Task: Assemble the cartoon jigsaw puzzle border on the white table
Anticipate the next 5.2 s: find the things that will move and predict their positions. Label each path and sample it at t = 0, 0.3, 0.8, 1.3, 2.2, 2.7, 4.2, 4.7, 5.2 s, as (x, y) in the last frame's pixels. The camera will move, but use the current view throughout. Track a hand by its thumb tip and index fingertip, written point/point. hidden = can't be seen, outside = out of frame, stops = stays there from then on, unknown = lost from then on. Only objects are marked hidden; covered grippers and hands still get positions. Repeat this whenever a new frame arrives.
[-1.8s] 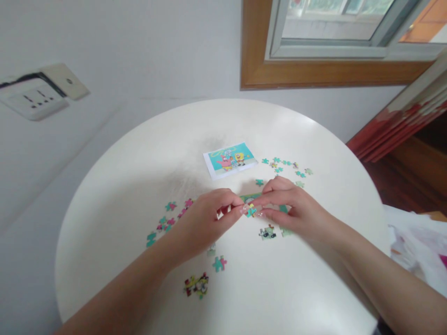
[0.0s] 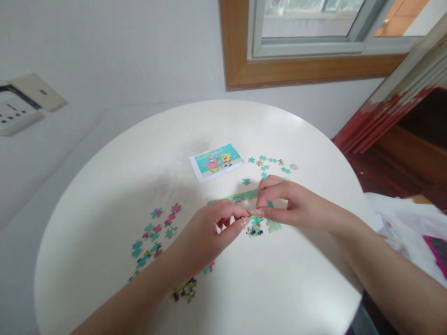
teal and yellow puzzle piece: (256, 220) (268, 226) (265, 225) (265, 224) (259, 224) (265, 222) (192, 203) (168, 197) (170, 202)
left hand: (243, 220)/(248, 223) (237, 222)/(245, 223) (236, 226)/(246, 224) (240, 225)/(249, 223) (253, 218)/(252, 228) (244, 213)/(249, 220) (186, 204)/(188, 208) (165, 198)/(165, 200) (166, 201)/(166, 205)
right hand: (257, 215)/(262, 221) (270, 219)/(273, 227) (268, 218)/(269, 226) (267, 217)/(269, 226) (267, 219)/(268, 227) (271, 217)/(273, 226) (249, 212)/(241, 219) unknown

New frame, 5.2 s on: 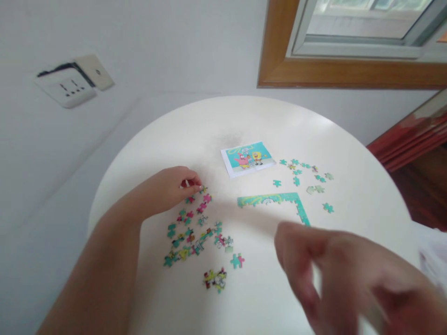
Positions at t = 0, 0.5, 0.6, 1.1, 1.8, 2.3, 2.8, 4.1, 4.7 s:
left hand: (200, 188)/(198, 192) (193, 188)/(199, 187) (192, 187)/(199, 186) (179, 194)/(193, 195) (176, 214)/(182, 207) (185, 220)/(188, 222) (190, 226)/(198, 225) (201, 230)/(206, 228) (224, 247)/(230, 246)

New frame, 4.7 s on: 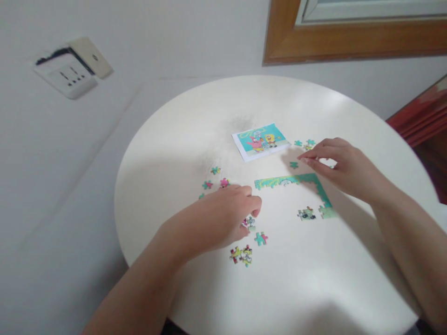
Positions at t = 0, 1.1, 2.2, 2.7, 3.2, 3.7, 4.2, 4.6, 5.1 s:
yellow multicolored puzzle piece cluster: (242, 255) (242, 255) (248, 257) (246, 231) (241, 231) stops
left hand: (246, 225)/(252, 225) (236, 248)/(248, 241) (247, 263)/(251, 249) (233, 224)/(235, 222) (236, 215)/(236, 210) (228, 196)/(233, 194) (229, 190)/(231, 194) (232, 201)/(229, 198) (220, 195)/(225, 195)

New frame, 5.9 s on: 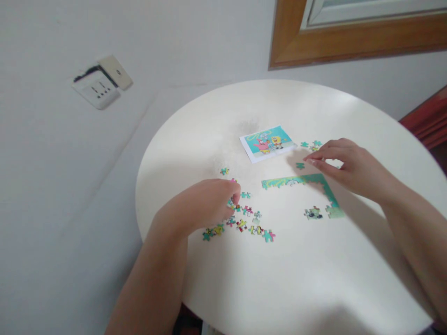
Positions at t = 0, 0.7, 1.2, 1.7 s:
left hand: (225, 210)/(232, 209) (222, 211)/(227, 210) (225, 220)/(226, 215) (222, 216)/(229, 213)

